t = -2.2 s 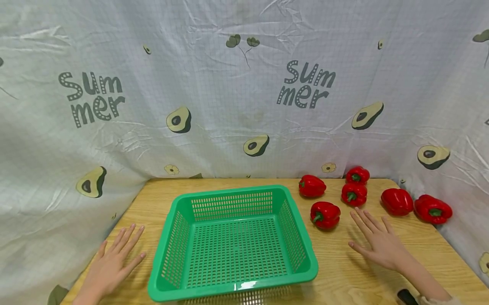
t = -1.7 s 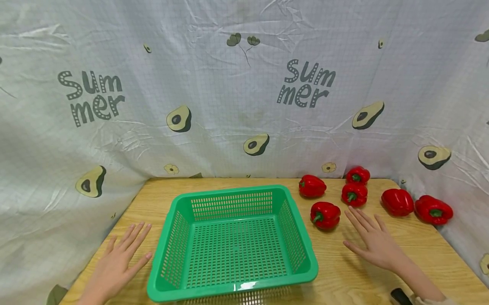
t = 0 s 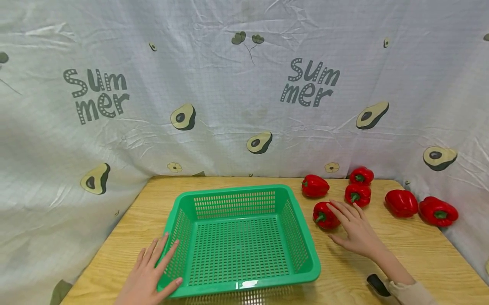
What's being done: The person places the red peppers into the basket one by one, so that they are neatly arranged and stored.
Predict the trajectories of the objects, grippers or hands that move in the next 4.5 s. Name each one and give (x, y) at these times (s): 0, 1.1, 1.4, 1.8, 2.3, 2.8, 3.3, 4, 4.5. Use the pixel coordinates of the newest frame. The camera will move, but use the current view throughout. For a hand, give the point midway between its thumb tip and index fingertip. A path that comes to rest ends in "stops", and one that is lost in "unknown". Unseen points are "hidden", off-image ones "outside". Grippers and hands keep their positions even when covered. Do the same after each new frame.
right hand: (324, 218) (322, 218) (319, 218) (317, 217) (317, 216) (317, 216) (316, 215) (314, 217) (311, 212)

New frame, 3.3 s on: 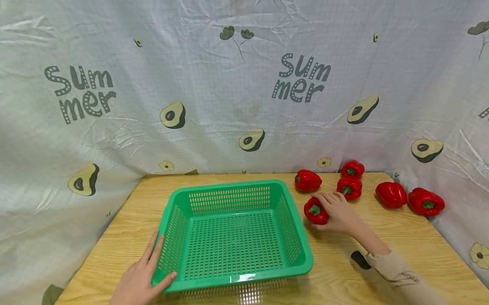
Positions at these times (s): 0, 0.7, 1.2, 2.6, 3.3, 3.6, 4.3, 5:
red bell pepper: (318, 211) (316, 212) (314, 207) (275, 197) (270, 201) (269, 204) (267, 208) (267, 208)
right hand: (309, 210) (308, 212) (305, 207) (265, 197) (261, 203) (260, 205) (261, 209) (259, 209)

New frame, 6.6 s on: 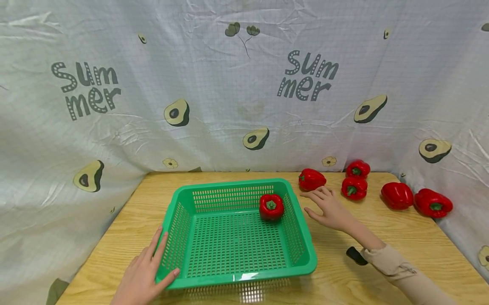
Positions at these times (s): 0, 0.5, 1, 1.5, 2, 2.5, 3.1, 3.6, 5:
red bell pepper: (312, 180) (312, 180) (312, 180) (312, 180) (312, 180) (311, 180) (311, 181) (311, 181) (310, 196)
right hand: (300, 203) (314, 201) (319, 192) (313, 186) (303, 180) (300, 180) (301, 181) (303, 181) (301, 196)

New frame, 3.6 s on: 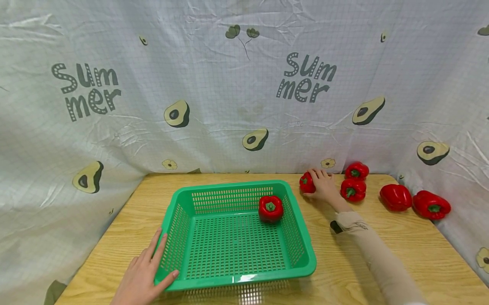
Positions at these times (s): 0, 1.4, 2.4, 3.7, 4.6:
red bell pepper: (310, 182) (309, 197) (309, 203) (282, 218) (277, 226)
right hand: (302, 182) (301, 197) (297, 206) (269, 230) (268, 232)

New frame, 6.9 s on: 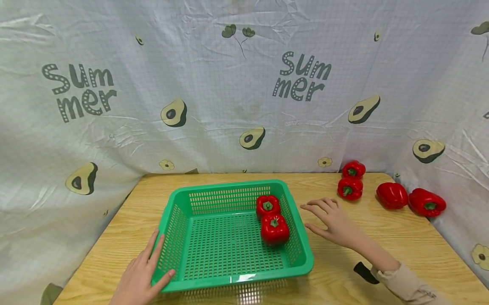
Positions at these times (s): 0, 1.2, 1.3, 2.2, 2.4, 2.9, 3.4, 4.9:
red bell pepper: (350, 188) (350, 188) (350, 188) (349, 189) (349, 188) (349, 189) (345, 191) (320, 193)
right hand: (299, 216) (344, 194) (344, 194) (340, 190) (340, 190) (343, 190) (338, 191) (314, 193)

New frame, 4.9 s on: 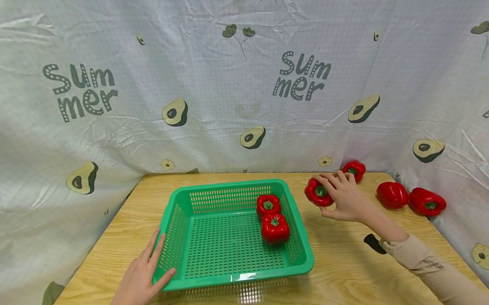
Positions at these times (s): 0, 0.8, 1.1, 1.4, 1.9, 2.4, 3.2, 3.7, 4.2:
red bell pepper: (320, 191) (293, 190) (281, 190) (265, 190) (247, 195) (246, 202) (242, 213) stops
right hand: (314, 192) (285, 191) (272, 191) (256, 192) (238, 196) (237, 204) (240, 201) (234, 213) (240, 213)

